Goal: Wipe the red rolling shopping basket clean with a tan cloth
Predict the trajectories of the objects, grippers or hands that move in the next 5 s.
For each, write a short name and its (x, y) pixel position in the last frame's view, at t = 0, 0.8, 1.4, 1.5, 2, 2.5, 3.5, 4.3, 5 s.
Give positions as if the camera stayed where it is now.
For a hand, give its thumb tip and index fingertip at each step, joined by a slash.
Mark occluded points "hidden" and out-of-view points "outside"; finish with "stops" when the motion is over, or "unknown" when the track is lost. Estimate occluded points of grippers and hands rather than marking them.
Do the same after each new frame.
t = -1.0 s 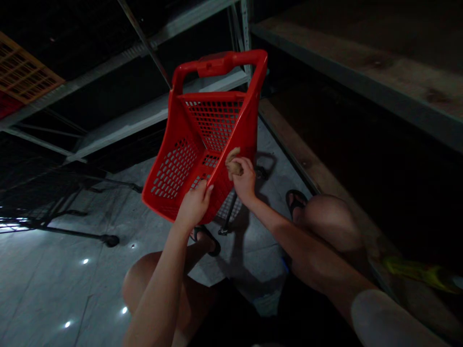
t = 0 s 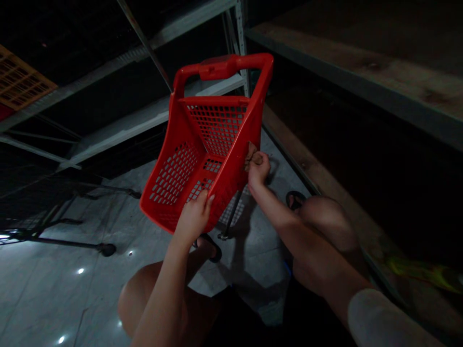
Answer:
red rolling shopping basket: (208, 149) (207, 146) (204, 146) (203, 144) (207, 141) (198, 142) (193, 141) (208, 141) (209, 139)
tan cloth: (252, 156) (254, 162) (222, 205) (223, 195) (226, 184) (220, 199) (226, 178) (226, 185) (212, 199)
left hand: (211, 197)/(210, 197) (214, 195)/(215, 177) (212, 192)/(213, 175) (213, 191)/(213, 173) (214, 191)/(214, 174) (214, 186)/(213, 170) (213, 186)/(212, 169) (210, 191)/(215, 182) (210, 192)/(215, 182)
right hand: (251, 163)/(253, 155) (252, 166)/(257, 160) (221, 211)/(214, 205) (227, 203)/(221, 196) (227, 195)/(221, 186) (216, 203)/(215, 190) (231, 178)/(226, 169) (229, 187)/(225, 181) (222, 201)/(213, 197)

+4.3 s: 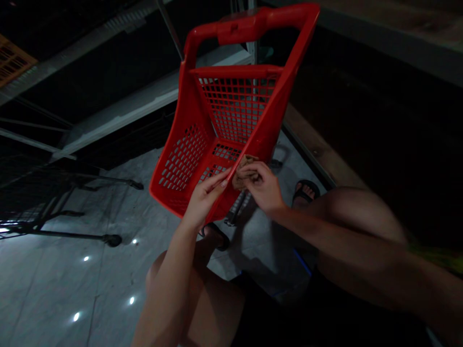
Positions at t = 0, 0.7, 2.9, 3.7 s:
tan cloth: (245, 173) (230, 190) (249, 175) (280, 129)
right hand: (247, 176)/(243, 169) (241, 191)/(231, 188) (245, 183)/(248, 178) (282, 127)/(286, 121)

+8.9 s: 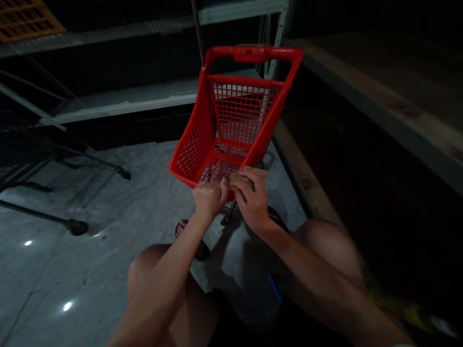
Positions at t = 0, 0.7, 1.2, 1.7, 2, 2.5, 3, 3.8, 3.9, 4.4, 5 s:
red rolling shopping basket: (231, 123) (222, 128) (228, 141) (228, 129) (226, 126) (224, 126) (222, 125) (216, 126) (216, 128) (205, 129) (180, 144)
tan cloth: (246, 177) (257, 137) (258, 90) (259, 120) (256, 154) (254, 176) (259, 166) (260, 183) (257, 172) (263, 183) (252, 187)
left hand: (222, 180)/(219, 191) (235, 186)/(225, 185) (260, 201)/(250, 202) (253, 190)/(243, 191) (247, 190)/(234, 188) (220, 188)/(214, 185) (230, 181)/(229, 183) (246, 192)/(241, 192) (245, 193)/(240, 191) (228, 188)/(226, 177) (248, 189)/(239, 182)
right hand: (235, 189)/(227, 185) (255, 138)/(248, 141) (256, 102)/(250, 100) (258, 120)/(250, 112) (256, 154)/(247, 142) (256, 179)/(249, 165) (245, 177)/(236, 163) (264, 185)/(254, 177) (251, 188)/(243, 183) (261, 183)/(258, 187) (256, 189)/(248, 183)

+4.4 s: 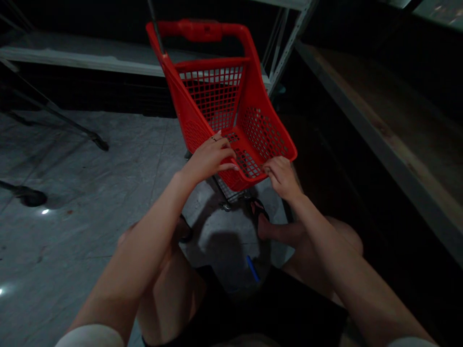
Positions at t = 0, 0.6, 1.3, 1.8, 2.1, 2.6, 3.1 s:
red rolling shopping basket: (224, 106) (197, 115) (184, 119) (186, 134) (183, 145) (187, 150) (192, 153)
tan cloth: (268, 171) (261, 171) (265, 174) (247, 227) (259, 194) (244, 220) (255, 202)
left hand: (238, 170)/(235, 160) (256, 173)/(247, 166) (218, 154)/(208, 150) (216, 178)/(201, 190) (218, 185)/(204, 195) (219, 190)/(208, 198) (243, 236)/(228, 223)
right hand: (267, 170)/(263, 174) (265, 174)/(258, 168) (265, 173)/(256, 172) (240, 219)/(230, 214) (262, 191)/(257, 197) (237, 220)/(237, 230) (254, 201)/(256, 209)

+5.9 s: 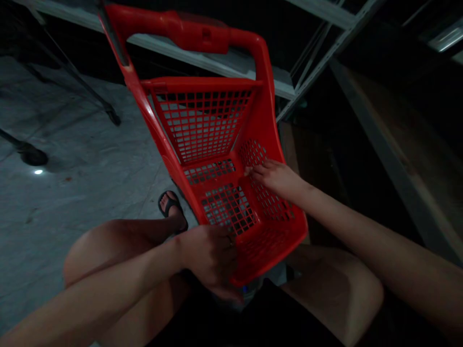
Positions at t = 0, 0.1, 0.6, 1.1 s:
red rolling shopping basket: hidden (217, 159) (227, 173) (242, 209)
tan cloth: (250, 172) (254, 194) (258, 240) (279, 275)
right hand: (259, 178)/(252, 178) (263, 199)/(253, 196) (265, 243)/(258, 220) (303, 282)/(284, 257)

